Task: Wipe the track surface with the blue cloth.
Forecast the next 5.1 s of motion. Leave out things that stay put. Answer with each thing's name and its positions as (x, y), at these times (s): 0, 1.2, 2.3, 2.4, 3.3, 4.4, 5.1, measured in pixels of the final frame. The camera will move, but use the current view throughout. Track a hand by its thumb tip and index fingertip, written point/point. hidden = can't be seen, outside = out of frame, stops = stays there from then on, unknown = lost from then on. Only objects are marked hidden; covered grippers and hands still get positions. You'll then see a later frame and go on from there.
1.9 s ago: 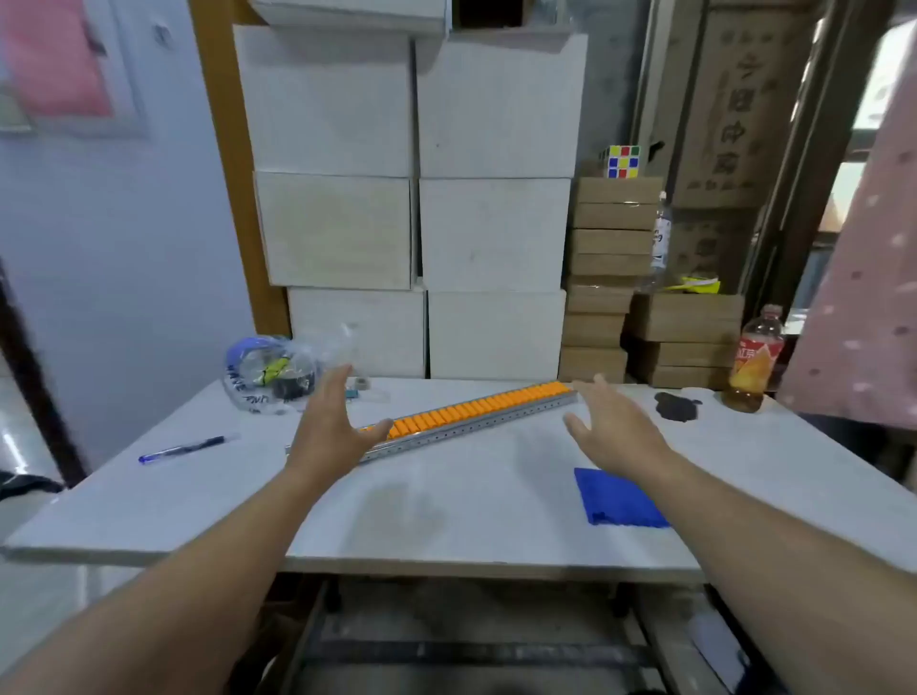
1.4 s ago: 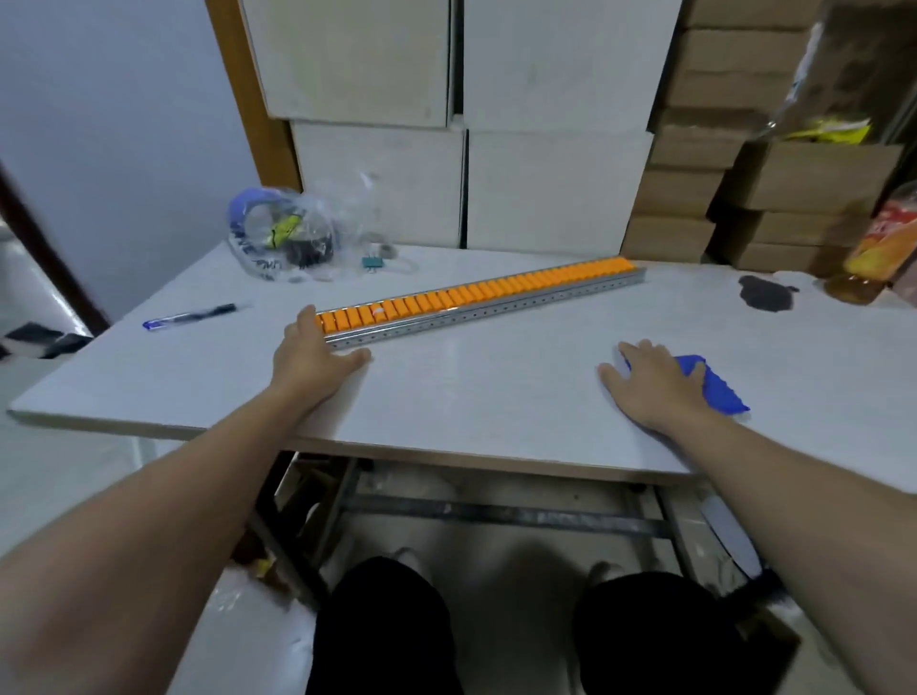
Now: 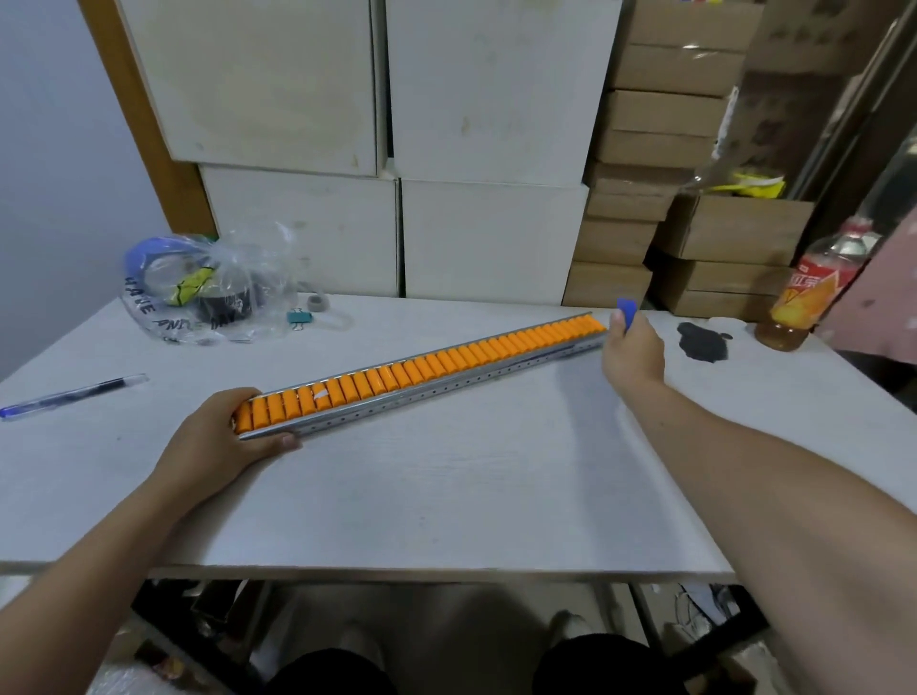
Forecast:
blue cloth: (628, 312) (390, 358) (237, 407) (245, 414) (376, 392) (583, 314) (397, 359)
small white scrap: (319, 393) (319, 393) (223, 388) (224, 397) hidden (336, 470) (336, 470)
left hand: (303, 443)/(277, 415) (261, 446)/(226, 384) (153, 430)/(148, 393) (208, 410)/(200, 378) (326, 435)/(332, 435) (278, 438)/(226, 376) (272, 438)/(218, 383)
right hand: (622, 310)/(620, 328) (375, 358)/(387, 368) (273, 363)/(238, 379) (277, 370)/(234, 387) (405, 359)/(376, 367) (572, 316)/(588, 318) (377, 369)/(386, 374)

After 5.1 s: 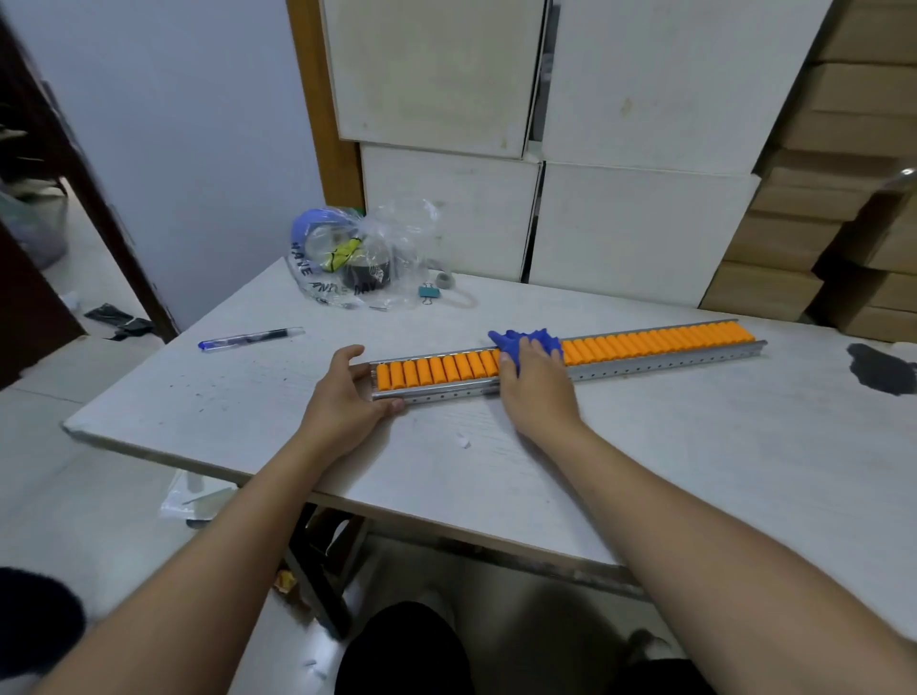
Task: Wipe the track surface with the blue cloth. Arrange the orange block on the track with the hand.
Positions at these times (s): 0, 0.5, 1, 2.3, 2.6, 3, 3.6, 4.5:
blue cloth: (524, 344) (365, 360) (562, 422) (577, 436) stops
left hand: (405, 402)/(363, 345) (383, 405)/(328, 334) (402, 403)/(374, 356) (401, 409)/(370, 355) (400, 409)/(372, 358) (401, 412)/(373, 359) (401, 407)/(374, 357) (389, 409)/(377, 361)
right hand: (507, 351)/(513, 358) (376, 341)/(368, 373) (551, 442)/(551, 421) (579, 366)/(584, 333) (648, 347)/(661, 328) (716, 337)/(733, 335) (525, 349)/(533, 324) (372, 402)/(378, 361)

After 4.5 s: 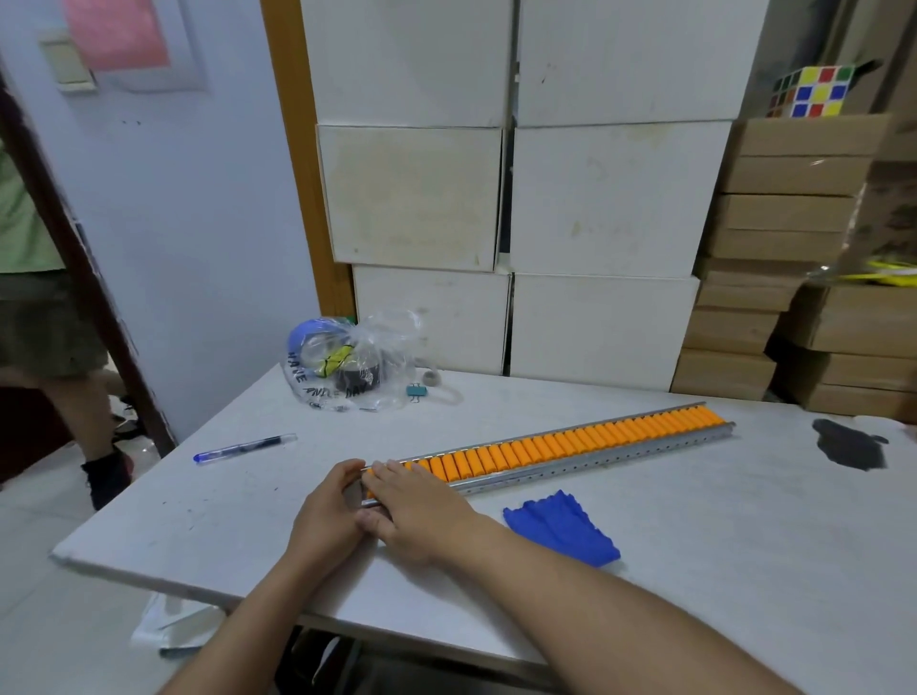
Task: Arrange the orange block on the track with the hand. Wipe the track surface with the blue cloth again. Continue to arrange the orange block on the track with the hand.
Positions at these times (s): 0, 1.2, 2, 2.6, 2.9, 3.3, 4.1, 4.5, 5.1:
blue cloth: (563, 529) (519, 423) (442, 461) (610, 425) (675, 409) (727, 384) (544, 530) stops
right hand: (362, 509)/(369, 465) (525, 424)/(520, 441) (456, 488)/(454, 484) (622, 445)/(620, 445) (682, 428)/(687, 437) (726, 399)/(712, 418) (389, 508)/(389, 464) (361, 513)/(365, 468) (573, 458)/(573, 422)

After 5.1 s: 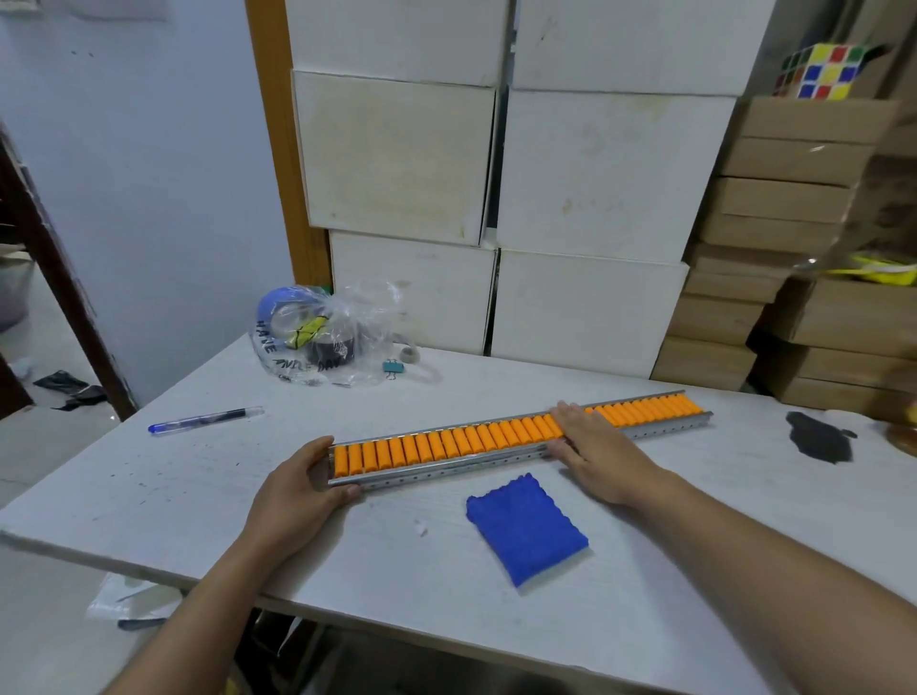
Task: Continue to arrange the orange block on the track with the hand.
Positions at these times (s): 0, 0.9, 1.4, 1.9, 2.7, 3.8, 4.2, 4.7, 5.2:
metal track with orange rollers: (521, 436) (520, 434) (527, 436) (522, 437) (524, 438) (510, 442) stops
right hand: (551, 442)/(552, 405) (646, 399)/(670, 399) (317, 491)/(339, 440) (366, 473)/(381, 433) (311, 484)/(324, 449) (406, 470)/(414, 423) (451, 468)/(459, 425) (490, 449)/(501, 416) (479, 455)/(480, 431)

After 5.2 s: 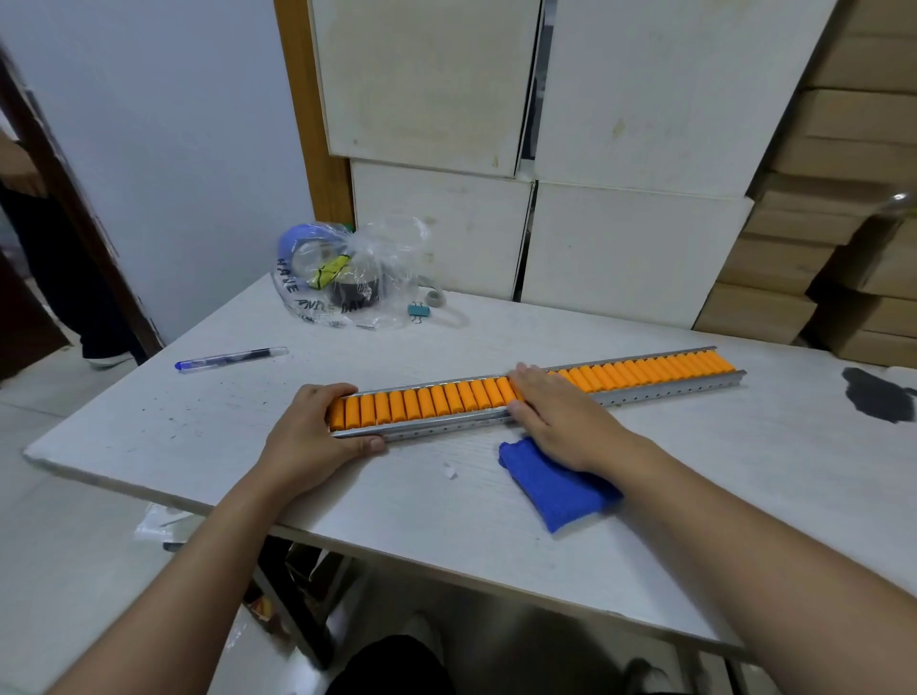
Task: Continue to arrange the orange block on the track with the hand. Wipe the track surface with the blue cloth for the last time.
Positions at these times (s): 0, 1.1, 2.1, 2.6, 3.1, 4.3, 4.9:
blue cloth: (557, 486) (557, 486) (557, 486) (557, 486) (557, 486) (305, 357) (407, 387)
metal track with orange rollers: (540, 393) (474, 408) (472, 408) (471, 406) (489, 404) (522, 393) (519, 393)
left hand: (387, 441)/(357, 384) (420, 439)/(411, 377) (417, 440)/(408, 382) (416, 440)/(408, 382) (440, 432)/(429, 376) (355, 430)/(299, 373) (358, 438)/(314, 382)
right hand: (511, 402)/(511, 377) (505, 414)/(507, 375) (552, 399)/(554, 362) (615, 398)/(616, 377) (539, 484)/(527, 426) (316, 376)/(320, 368) (414, 406)/(416, 368)

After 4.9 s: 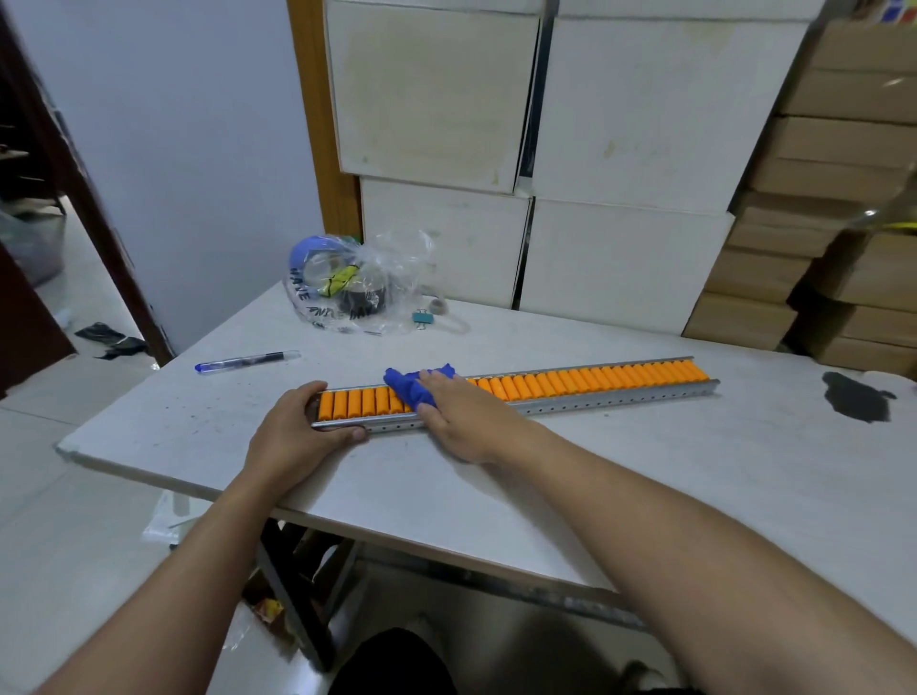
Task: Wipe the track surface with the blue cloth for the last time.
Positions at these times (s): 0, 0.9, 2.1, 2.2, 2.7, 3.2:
blue cloth: (415, 384) (705, 356) (592, 469) stops
left hand: (369, 433)/(327, 382) (367, 430)/(328, 381) (345, 435)/(303, 375) (342, 439)/(302, 375) (358, 437)/(311, 385) (355, 435)/(314, 384)
right hand: (421, 403)/(422, 369) (729, 367)/(728, 382) (300, 429)/(314, 403) (312, 427)/(328, 396) (506, 395)/(521, 364) (675, 368)/(697, 370)

